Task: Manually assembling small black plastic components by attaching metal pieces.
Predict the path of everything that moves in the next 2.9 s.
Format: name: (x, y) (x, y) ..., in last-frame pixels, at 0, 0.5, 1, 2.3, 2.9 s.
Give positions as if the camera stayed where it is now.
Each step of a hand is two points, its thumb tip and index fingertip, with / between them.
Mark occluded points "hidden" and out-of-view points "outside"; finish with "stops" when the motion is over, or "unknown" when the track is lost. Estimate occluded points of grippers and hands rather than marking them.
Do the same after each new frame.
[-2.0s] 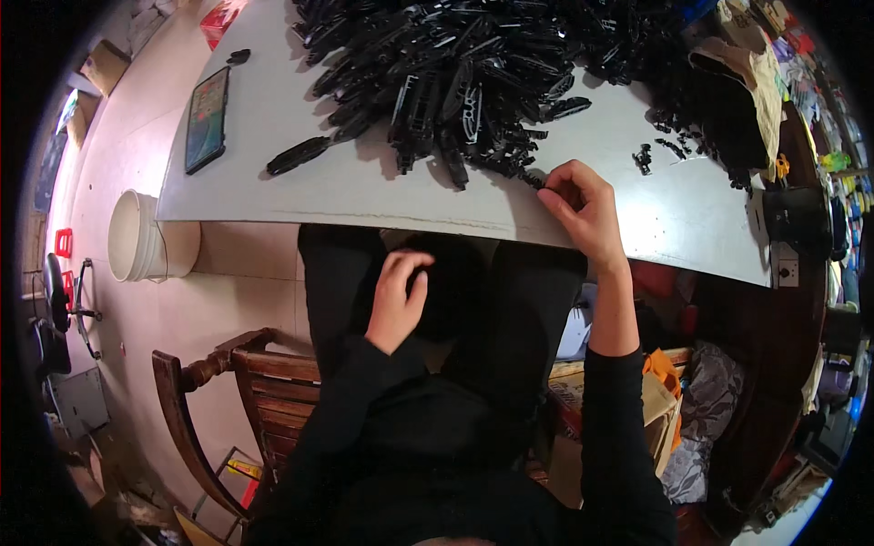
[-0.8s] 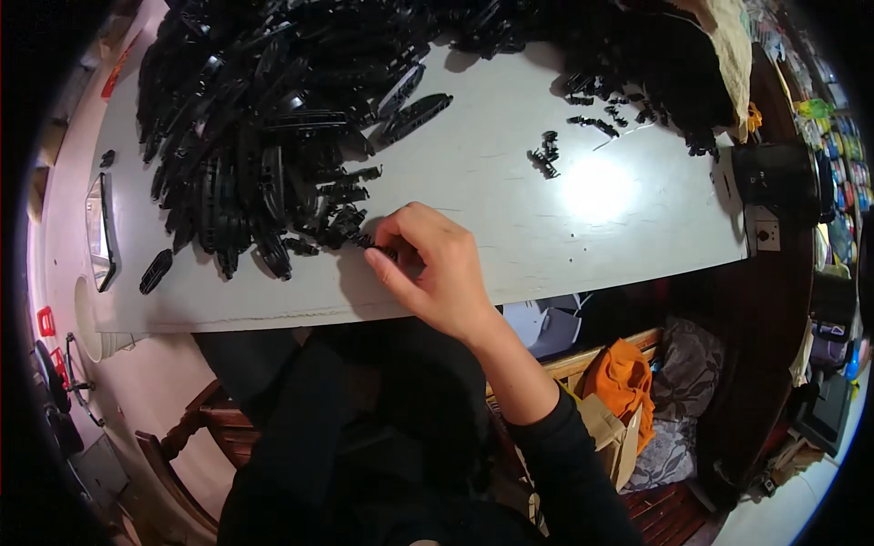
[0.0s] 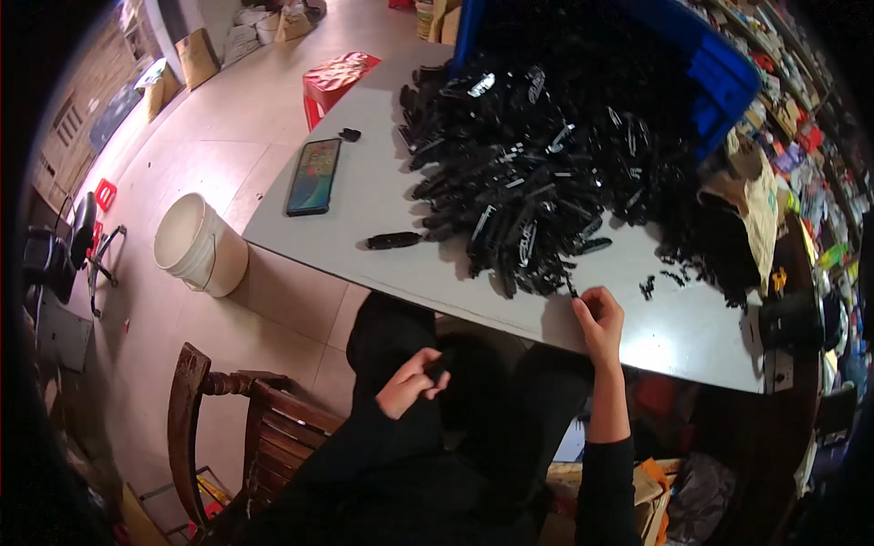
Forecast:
black plastic hair clip body: (437, 367) (359, 366) (354, 369) (340, 377) (339, 374)
small black toothed insert: (572, 291) (590, 304) (589, 306) (576, 302) (576, 301)
left hand: (432, 379)/(443, 363) (364, 365)/(359, 374) (359, 374)/(353, 382) (347, 385)/(348, 389) (346, 378)/(351, 381)
right hand: (576, 301)/(582, 302) (589, 311)/(596, 313) (588, 313)/(595, 315) (577, 310)/(583, 312) (577, 309)/(585, 312)

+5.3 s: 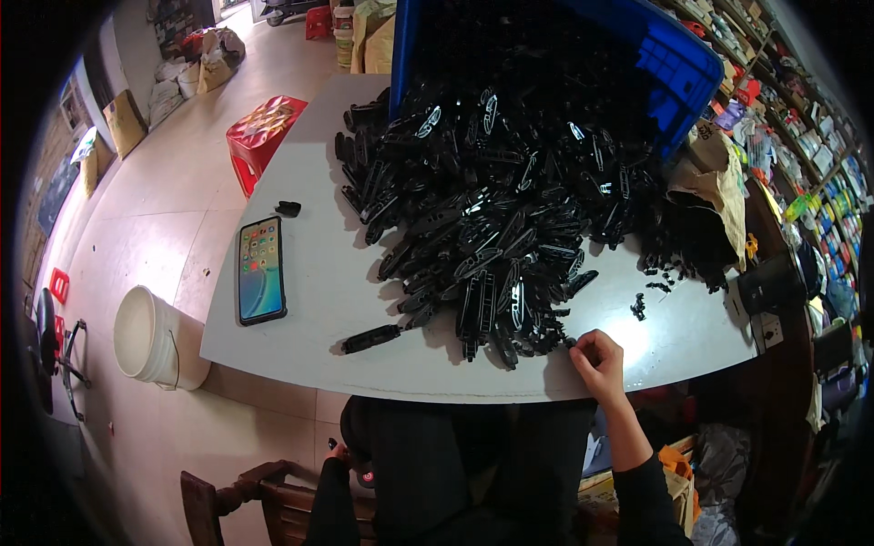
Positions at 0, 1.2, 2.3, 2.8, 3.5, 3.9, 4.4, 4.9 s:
black plastic hair clip body: (333, 444) (323, 451) (319, 454) (326, 450) (318, 441) (475, 392) (544, 344) (562, 346)
small black toothed insert: (569, 343) (555, 341) (558, 341) (560, 340) (568, 337) (531, 392) (554, 356) (564, 365)
left hand: (340, 443)/(343, 448) (333, 448)/(338, 450) (332, 448)/(333, 453) (332, 449)/(332, 455) (318, 438)/(318, 426) (486, 404)/(487, 379) (562, 347)/(556, 351) (560, 354)/(545, 305)
right hand: (571, 350)/(578, 350) (562, 348)/(568, 349) (564, 347)/(571, 348) (564, 347)/(571, 347) (574, 352)/(574, 353) (548, 406)/(546, 407) (561, 356)/(566, 359) (578, 370)/(571, 370)

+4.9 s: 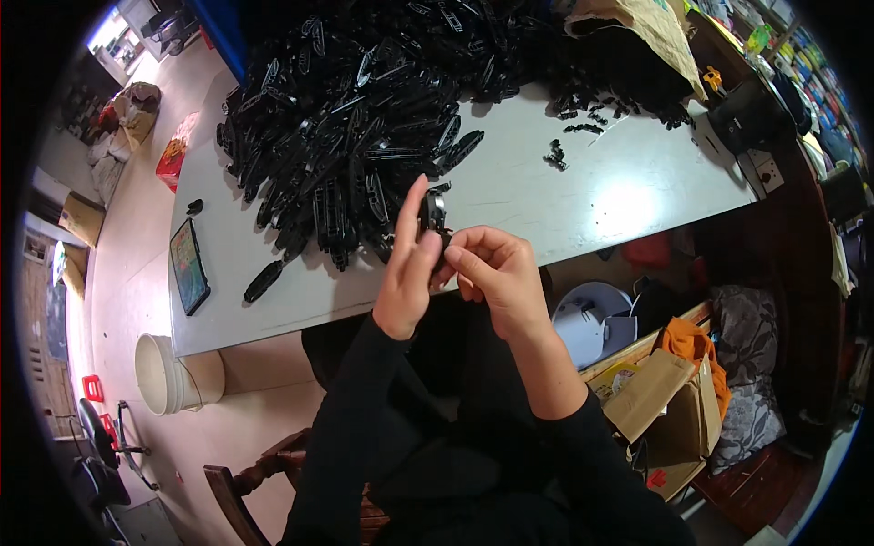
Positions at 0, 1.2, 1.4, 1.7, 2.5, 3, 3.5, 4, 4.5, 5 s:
black plastic hair clip body: (433, 225) (457, 239) (483, 245) (481, 284) (433, 331) (454, 323) hidden hidden hidden hidden
black plastic hair clip body: (264, 281) (267, 287) (259, 305) (353, 321) (372, 299) (407, 309) (412, 314) (463, 276) (480, 246) (470, 296)
black plastic hair clip body: (377, 245) (377, 245) (377, 245) (377, 245) (377, 245) (377, 245) (377, 245) (379, 251) (394, 267) (390, 280)
small black toothed insert: hidden (431, 238) (452, 247) (437, 287) (403, 331) (415, 320) hidden hidden hidden hidden
small black toothed insert: hidden hidden hidden hidden hidden hidden hidden hidden (443, 220) (424, 288)
left hand: (433, 235)/(413, 186) (270, 284)/(263, 277) (268, 295)/(265, 284) (350, 315)/(356, 285) (368, 324)/(365, 273) (415, 338)/(396, 283) (415, 344)/(400, 289) (384, 285)/(390, 239) (390, 278)/(391, 255) (404, 282)/(393, 255)
right hand: (452, 249)/(451, 251) (450, 236)/(452, 225) (456, 250)/(465, 243) (445, 291)/(448, 288) (413, 339)/(412, 330) (419, 325)/(427, 316) (415, 328)/(426, 313) (457, 238)/(460, 248) (444, 217)/(453, 221) (429, 288)/(431, 286)

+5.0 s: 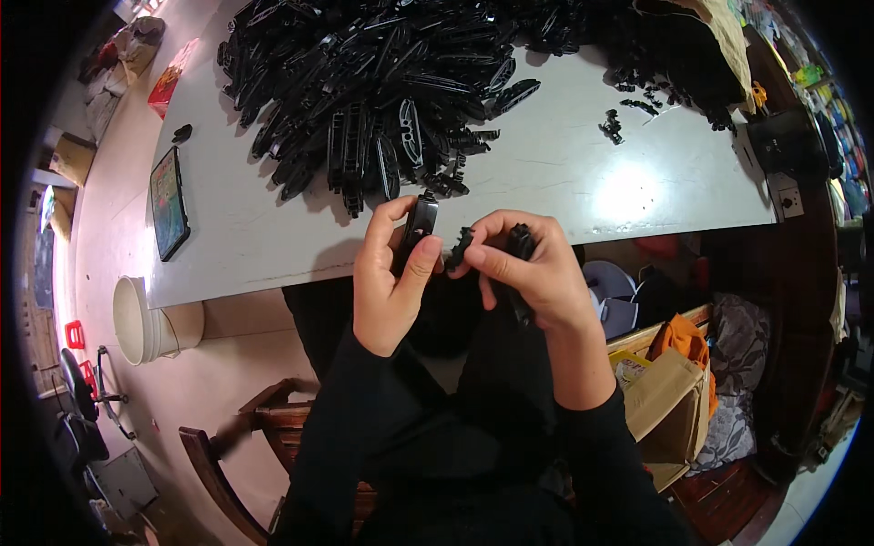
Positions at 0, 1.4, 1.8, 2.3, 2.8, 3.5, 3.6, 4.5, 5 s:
black plastic hair clip body: (417, 232) (454, 274) hidden hidden hidden hidden hidden hidden hidden
black plastic hair clip body: (386, 167) (386, 167) (386, 167) (387, 210) (410, 238) (439, 241) (441, 242) (491, 222) (507, 260)
black plastic hair clip body: hidden hidden hidden (366, 165) (366, 165) (366, 165) (366, 165) (362, 152) (388, 227)
small black toothed insert: hidden hidden hidden (474, 195) (455, 251) (444, 258) (446, 258) hidden hidden
small black toothed insert: hidden hidden hidden (457, 215) (457, 215) (457, 215) (458, 214) (462, 208) (458, 258)
left hand: (436, 237)/(422, 201) (451, 302)/(442, 234) (414, 257)/(409, 208) (392, 211)/(380, 189) (397, 234)/(409, 209) (438, 268)/(430, 212) (442, 270)/(431, 211) (362, 136)/(348, 93) (381, 234)/(400, 200)
right hand: (469, 249)/(469, 247) (458, 276)/(467, 270) (462, 271)/(457, 247) (481, 205)/(486, 200) (460, 258)/(464, 257) (455, 256)/(463, 241) (449, 270)/(459, 249) (470, 223)/(473, 208) (466, 258)/(470, 257)

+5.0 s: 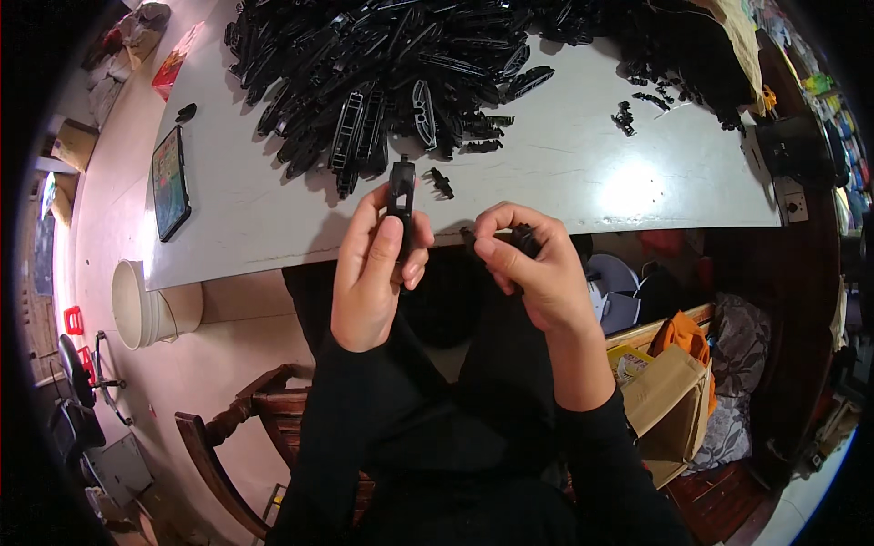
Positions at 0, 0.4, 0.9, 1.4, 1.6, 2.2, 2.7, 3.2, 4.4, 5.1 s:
black plastic hair clip body: (523, 243) (493, 260) (505, 247) (512, 207) (510, 213) (501, 230) (490, 244) hidden hidden hidden
black plastic hair clip body: (400, 205) (415, 213) (465, 239) hidden hidden hidden hidden hidden hidden hidden
black plastic hair clip body: (347, 130) (347, 130) (347, 130) (347, 130) (350, 129) (366, 196) (427, 223) hidden hidden hidden
black plastic hair clip body: (370, 130) (370, 130) (370, 130) (370, 130) (370, 130) (370, 130) (370, 130) (370, 130) (431, 201) (527, 147)
small black toothed insert: (470, 242) (446, 251) hidden hidden hidden hidden hidden hidden hidden hidden
small black toothed insert: (441, 183) (441, 183) (441, 183) (441, 183) (441, 193) (442, 227) (435, 243) hidden hidden hidden
small black toothed insert: (482, 146) (482, 146) (482, 146) (482, 146) (482, 146) (482, 146) (482, 146) (482, 146) (442, 219) hidden
left hand: (392, 214)/(411, 181) (411, 230)/(410, 181) (458, 268)/(451, 201) (354, 148)/(333, 109) (358, 129)/(336, 94) (363, 198)/(377, 161) (429, 248)/(411, 186) (430, 293)/(429, 225) (426, 224)/(417, 163) (355, 170)/(332, 127)
right hand: (478, 242)/(481, 241) (454, 260)/(452, 253) (458, 251)/(468, 237) (481, 198)/(483, 181) (454, 198)/(453, 171) (447, 238)/(450, 234) (437, 238)/(445, 234) (456, 289)/(454, 266) (441, 229)/(445, 221) (507, 146)/(513, 130)

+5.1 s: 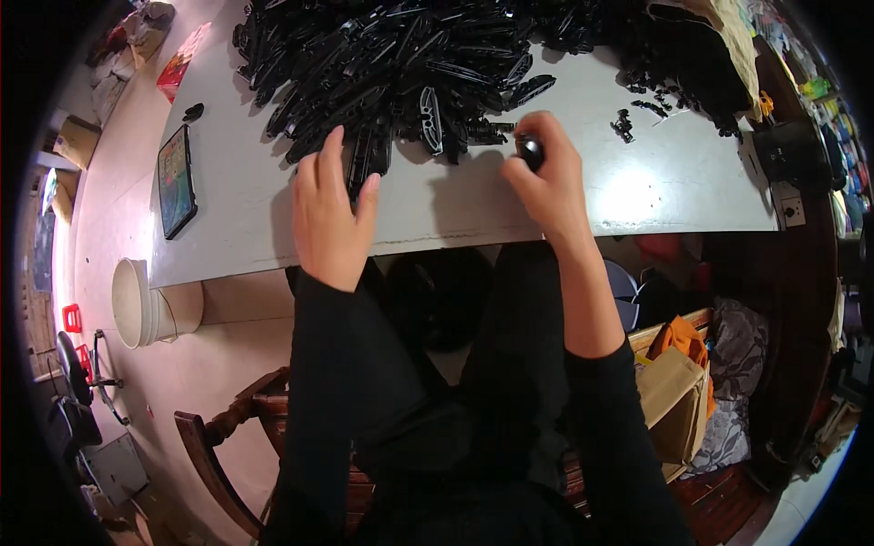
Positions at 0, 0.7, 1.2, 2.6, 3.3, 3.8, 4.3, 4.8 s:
black plastic hair clip body: (530, 153) (472, 231) (503, 227) (527, 156) (525, 228) (494, 242) hidden hidden
black plastic hair clip body: (356, 171) (397, 196) (449, 233) hidden hidden hidden hidden hidden
black plastic hair clip body: (380, 150) (380, 150) (380, 150) (386, 172) (412, 215) (435, 221) hidden hidden
small black toothed insert: (489, 139) (423, 239) hidden hidden hidden hidden hidden hidden
small black toothed insert: hidden (483, 137) (483, 137) hidden (471, 229) (444, 238) hidden hidden
small black toothed insert: hidden (498, 127) (498, 127) (498, 127) (498, 127) (498, 127) (498, 127) (520, 139)
left hand: (363, 172)/(342, 130) (374, 206)/(389, 175) (442, 254)/(430, 185) (410, 185)/(388, 167) (422, 225)/(421, 202) (438, 246)/(424, 191) (412, 237)/(429, 192) (408, 137)/(441, 115)
right hand: (510, 152)/(516, 136) (444, 234)/(441, 226) (457, 226)/(475, 201) (511, 159)/(521, 146) (479, 232)/(481, 228) (445, 237)/(449, 234) (460, 292)/(452, 242) (532, 137)/(520, 124)

